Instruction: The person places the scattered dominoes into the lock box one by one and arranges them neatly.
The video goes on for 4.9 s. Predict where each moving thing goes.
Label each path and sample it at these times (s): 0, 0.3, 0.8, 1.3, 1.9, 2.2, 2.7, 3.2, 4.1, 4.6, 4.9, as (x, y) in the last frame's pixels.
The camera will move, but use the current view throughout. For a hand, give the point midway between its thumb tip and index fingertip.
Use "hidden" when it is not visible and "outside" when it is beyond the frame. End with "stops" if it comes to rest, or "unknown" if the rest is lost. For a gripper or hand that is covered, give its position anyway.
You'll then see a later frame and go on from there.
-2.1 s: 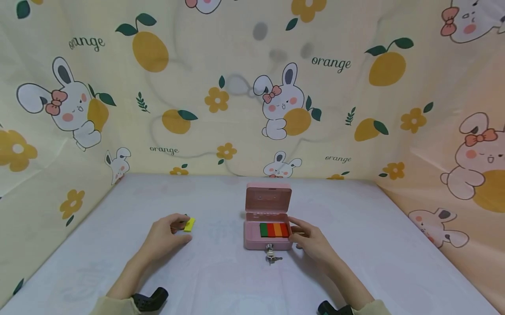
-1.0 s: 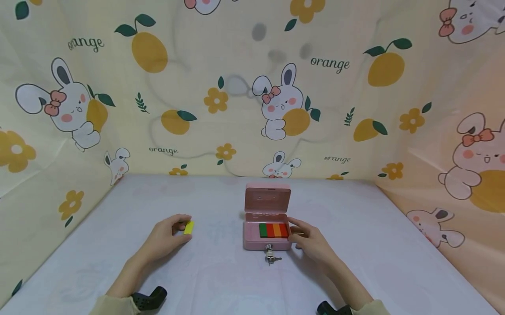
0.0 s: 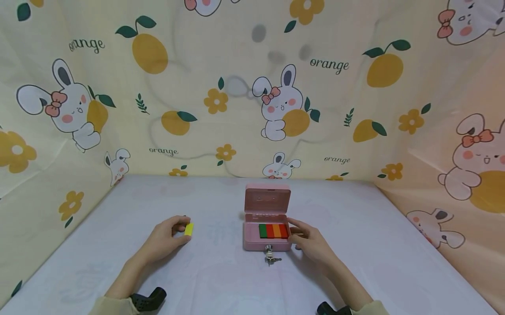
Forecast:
yellow domino: (189, 229) (189, 229) (189, 230) (190, 228) (191, 229) (191, 229) (194, 228) (196, 229) (199, 230) (202, 231) (210, 228)
left hand: (195, 229) (195, 229) (195, 229) (196, 228) (197, 227) (198, 227) (200, 227) (202, 227) (207, 228) (209, 229) (217, 226)

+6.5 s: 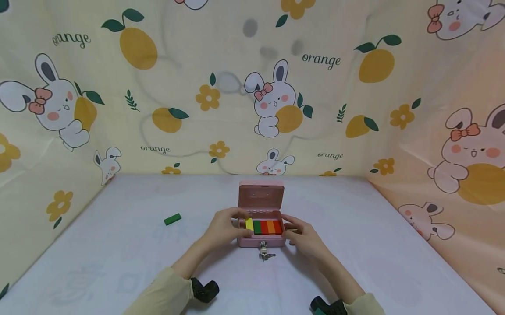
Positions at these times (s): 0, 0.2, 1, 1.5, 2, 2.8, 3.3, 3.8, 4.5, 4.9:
left hand: (257, 224) (257, 224) (259, 224) (260, 225) (260, 225) (260, 224) (260, 223) (212, 216) (182, 217) (182, 221)

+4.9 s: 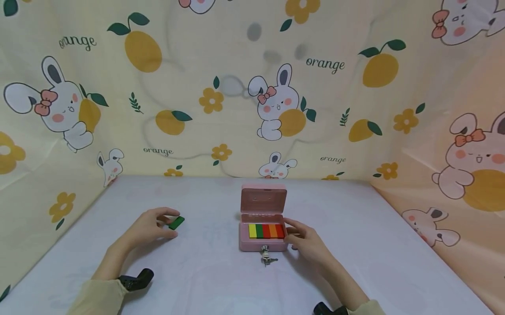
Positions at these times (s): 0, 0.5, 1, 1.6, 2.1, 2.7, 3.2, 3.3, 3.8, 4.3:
green domino: (176, 222) (177, 223) (177, 224) (176, 225) (177, 225) (180, 222) (192, 219) (195, 219) (209, 223) (219, 229)
left hand: (184, 224) (185, 224) (184, 223) (184, 224) (185, 224) (188, 220) (198, 218) (201, 218) (216, 223) (226, 229)

